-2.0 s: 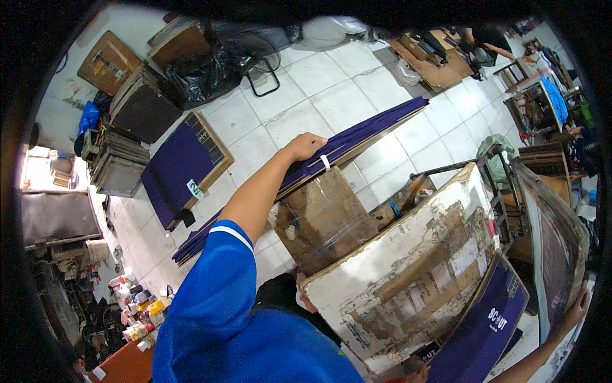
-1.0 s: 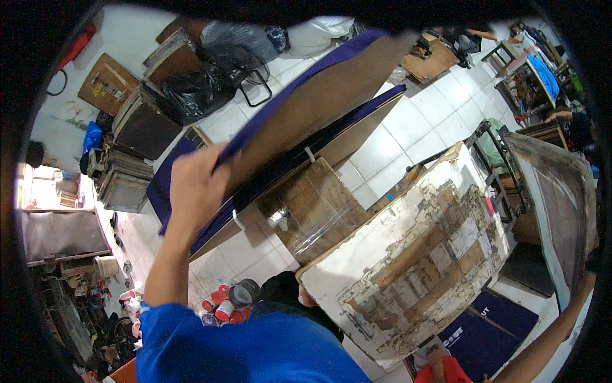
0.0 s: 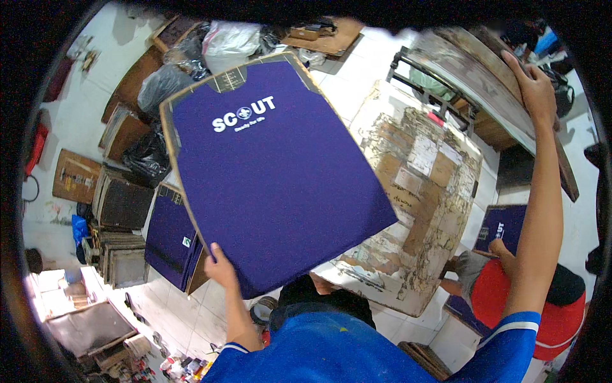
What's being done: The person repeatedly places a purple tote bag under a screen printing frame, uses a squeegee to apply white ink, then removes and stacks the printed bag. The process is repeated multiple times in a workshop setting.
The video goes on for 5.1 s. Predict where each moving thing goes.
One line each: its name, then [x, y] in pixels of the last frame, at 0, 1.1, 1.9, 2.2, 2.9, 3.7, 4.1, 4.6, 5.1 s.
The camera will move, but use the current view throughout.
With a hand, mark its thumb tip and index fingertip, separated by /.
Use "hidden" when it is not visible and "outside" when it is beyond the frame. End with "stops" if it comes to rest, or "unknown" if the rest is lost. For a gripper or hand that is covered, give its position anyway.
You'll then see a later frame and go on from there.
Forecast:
screen printing frame: [475, 81] [534, 138] [525, 117] [490, 82] [428, 164] [424, 168] [424, 169] [426, 168] [428, 164]
wooden squeegee: [540, 120] [567, 167] [567, 147] [559, 134] [416, 187] [420, 168] [413, 189] [419, 178] [425, 148]
board with purple SCOUT fabric: [273, 172] [382, 209] [387, 205] [388, 201] [390, 213] stops
left hand: [213, 243]/[216, 254] [296, 234]/[278, 217] [305, 237]/[284, 222] [309, 228]/[284, 218] [360, 192]/[361, 200] [364, 208]/[357, 186] [360, 211]/[358, 187] [360, 209]/[360, 185] [362, 207]/[357, 161]
right hand: [508, 57]/[523, 77] [501, 42]/[523, 71] [504, 35]/[529, 70] [507, 43]/[533, 79] [414, 189]/[415, 181] [420, 176]/[415, 170] [412, 191]/[409, 182] [419, 182]/[418, 173] [421, 153]/[425, 141]

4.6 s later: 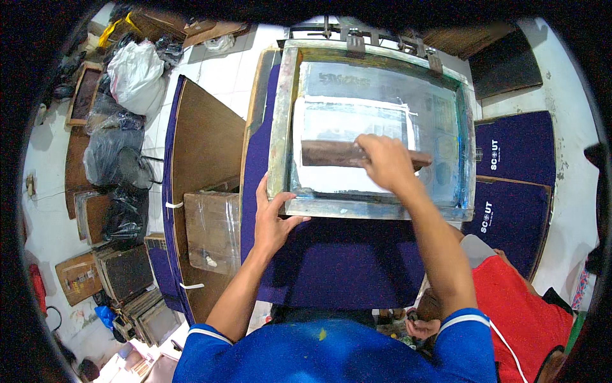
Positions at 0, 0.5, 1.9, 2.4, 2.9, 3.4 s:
screen printing frame: [373, 132] [372, 130] hidden hidden hidden [478, 32]
wooden squeegee: [365, 155] [363, 105] hidden hidden hidden [574, 112]
board with purple SCOUT fabric: hidden hidden [192, 223] [187, 228] [118, 282] [308, 216]
left hand: [305, 220]/[292, 194] [305, 220]/[270, 173] [188, 283]/[198, 283] [185, 278]/[187, 277] [138, 336]/[133, 329] [304, 314]/[319, 304]
right hand: [366, 160]/[360, 149] [359, 114]/[359, 95] unknown

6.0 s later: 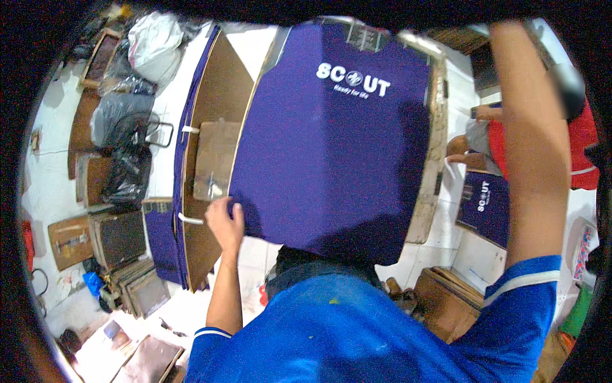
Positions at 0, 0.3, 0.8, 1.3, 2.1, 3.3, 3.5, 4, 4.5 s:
screen printing frame: [469, 29] [483, 11] [477, 0] outside outside [376, 78] [376, 78] [376, 82] [376, 75]
wooden squeegee: hidden [542, 46] [538, 29] hidden [502, 7] [369, 109] [370, 64] [364, 114] [375, 94]
board with purple SCOUT fabric: [333, 144] [341, 136] [350, 133] [347, 127] [343, 103] stops
left hand: [237, 207]/[227, 201] [245, 206]/[231, 194] [264, 213]/[243, 203] [267, 208]/[245, 198] [276, 154]/[262, 138] [323, 137]/[307, 117] [321, 140]/[306, 121] [314, 147]/[306, 125] [317, 141]/[297, 102]

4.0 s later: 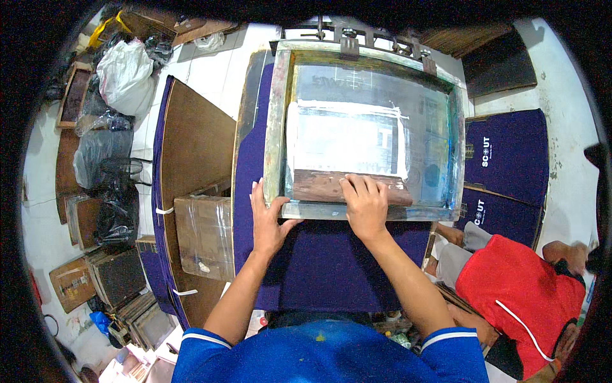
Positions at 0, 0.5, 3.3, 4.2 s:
screen printing frame: [365, 134] [365, 135] hidden outside
wooden squeegee: [352, 188] [365, 168] hidden hidden
board with purple SCOUT fabric: hidden hidden [156, 189] [207, 199]
left hand: [298, 221]/[286, 199] [299, 225]/[271, 184] [154, 187]/[154, 188] [242, 284]/[217, 282]
right hand: [353, 190]/[344, 176] [364, 173]/[361, 161] unknown

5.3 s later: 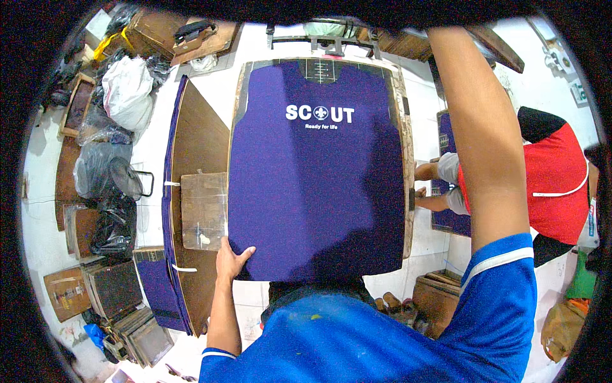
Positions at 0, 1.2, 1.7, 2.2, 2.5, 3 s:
screen printing frame: [421, 27] outside [338, 106] [339, 109] stops
wooden squeegee: [488, 40] [463, 10] [335, 135] [331, 107] [334, 123] [333, 145]
board with purple SCOUT fabric: [318, 170] [317, 159] [318, 191] stops
left hand: [251, 247]/[229, 237] [256, 218]/[233, 207] [291, 166]/[296, 170] [291, 176]/[273, 161] [297, 176]/[279, 160] [293, 186]/[280, 166]
right hand: outside outside [329, 137]/[333, 132] [332, 107]/[325, 104] [335, 121]/[327, 118] [333, 146]/[327, 140]

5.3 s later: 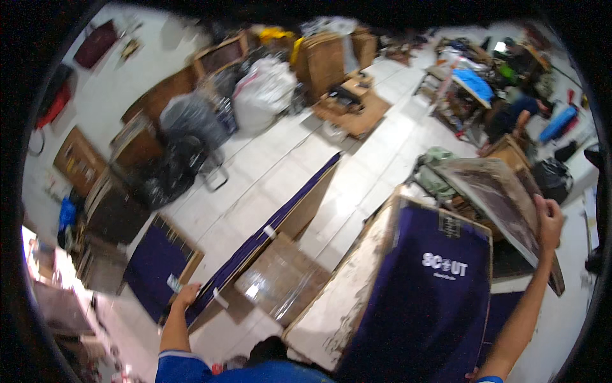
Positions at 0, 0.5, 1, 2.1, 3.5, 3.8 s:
screen printing frame: [492, 201] [501, 203] [507, 204] [532, 293] [523, 258] [507, 226]
wooden squeegee: [543, 230] hidden hidden [542, 297] [550, 276] [552, 270]
board with purple SCOUT fabric: [258, 237] [247, 257] [217, 271] [372, 302] [380, 302] [384, 301]
left hand: [199, 283]/[200, 286] [206, 295]/[205, 295] [202, 286]/[200, 285] [312, 373]/[331, 365] [292, 335]/[275, 315] [303, 322]/[292, 303]

